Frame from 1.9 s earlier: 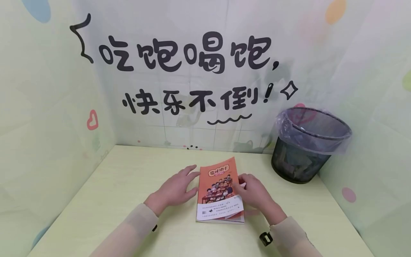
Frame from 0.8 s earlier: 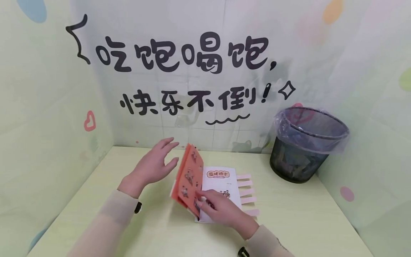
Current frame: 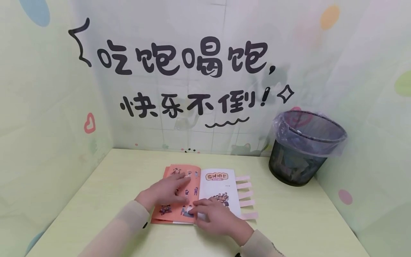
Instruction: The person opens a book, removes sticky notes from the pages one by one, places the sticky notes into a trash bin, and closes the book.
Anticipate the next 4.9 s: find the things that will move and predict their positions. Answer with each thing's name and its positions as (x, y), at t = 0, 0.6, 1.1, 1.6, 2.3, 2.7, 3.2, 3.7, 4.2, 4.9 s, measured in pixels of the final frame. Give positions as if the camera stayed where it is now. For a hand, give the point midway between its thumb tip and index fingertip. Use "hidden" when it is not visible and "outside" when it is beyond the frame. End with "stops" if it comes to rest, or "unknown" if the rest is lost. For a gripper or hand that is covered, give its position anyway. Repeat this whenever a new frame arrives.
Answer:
left hand: (184, 189) (184, 198) (187, 198) (187, 197) (186, 197) (182, 195) (173, 194) (166, 196) (161, 195) (179, 194)
right hand: (187, 216) (208, 198) (218, 199) (226, 201) (226, 198) (226, 186) (210, 190) (193, 209) (190, 217) (189, 217)

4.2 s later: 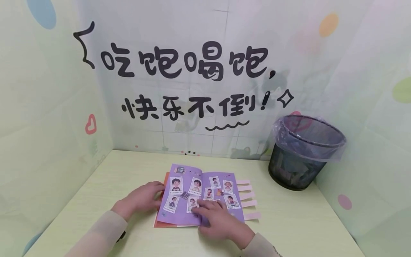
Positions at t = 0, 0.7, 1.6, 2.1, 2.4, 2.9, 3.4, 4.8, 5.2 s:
left hand: (161, 197) (178, 196) (176, 201) (176, 201) (177, 201) (177, 201) (176, 201) (170, 199) (165, 198)
right hand: (190, 219) (188, 219) (206, 201) (224, 202) stops

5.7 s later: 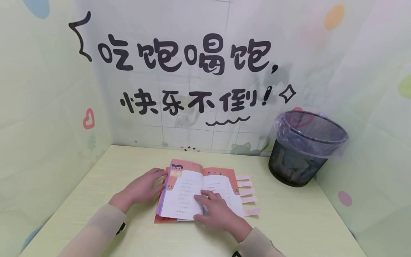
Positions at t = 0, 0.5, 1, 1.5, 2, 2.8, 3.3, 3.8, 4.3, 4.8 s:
left hand: (162, 180) (179, 192) (180, 197) unknown
right hand: (188, 206) (187, 207) (202, 197) (227, 199) (228, 196) (227, 190) (221, 177) (206, 186) (192, 205) (189, 210)

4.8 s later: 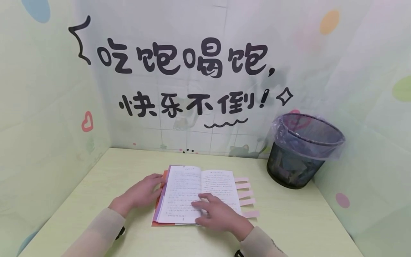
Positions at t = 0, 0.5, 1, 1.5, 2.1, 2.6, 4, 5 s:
left hand: (161, 186) (177, 192) (184, 198) unknown
right hand: (188, 212) (187, 213) (187, 212) (210, 193) (225, 198) (226, 196) (207, 186) (187, 204)

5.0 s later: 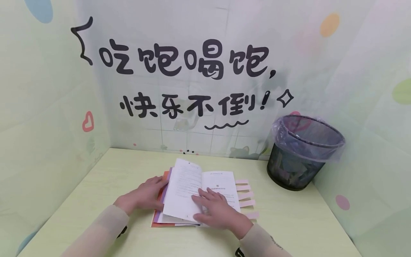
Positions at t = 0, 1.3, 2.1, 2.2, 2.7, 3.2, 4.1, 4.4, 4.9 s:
left hand: (164, 195) (184, 199) stops
right hand: (187, 205) (182, 212) (216, 197) (220, 199) (223, 201) (222, 201) (222, 196) (224, 187) (214, 177)

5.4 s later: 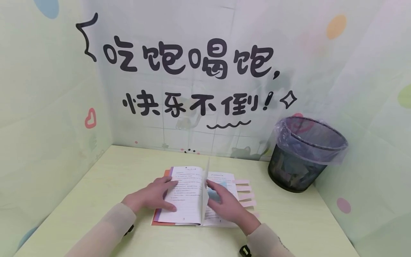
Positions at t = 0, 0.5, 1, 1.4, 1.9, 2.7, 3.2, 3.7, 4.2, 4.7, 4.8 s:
blue square sticky note: (215, 193) (215, 193) (215, 193) (215, 193) (215, 193) (215, 193) (219, 193) (220, 194) (220, 194) (237, 175) (243, 168)
left hand: (172, 195) (167, 194) (163, 188) (183, 193) (195, 196) stops
right hand: (201, 188) (191, 200) (187, 206) (186, 207) (186, 208) (219, 184) (216, 189) (220, 188) (225, 192) (243, 176) (250, 169)

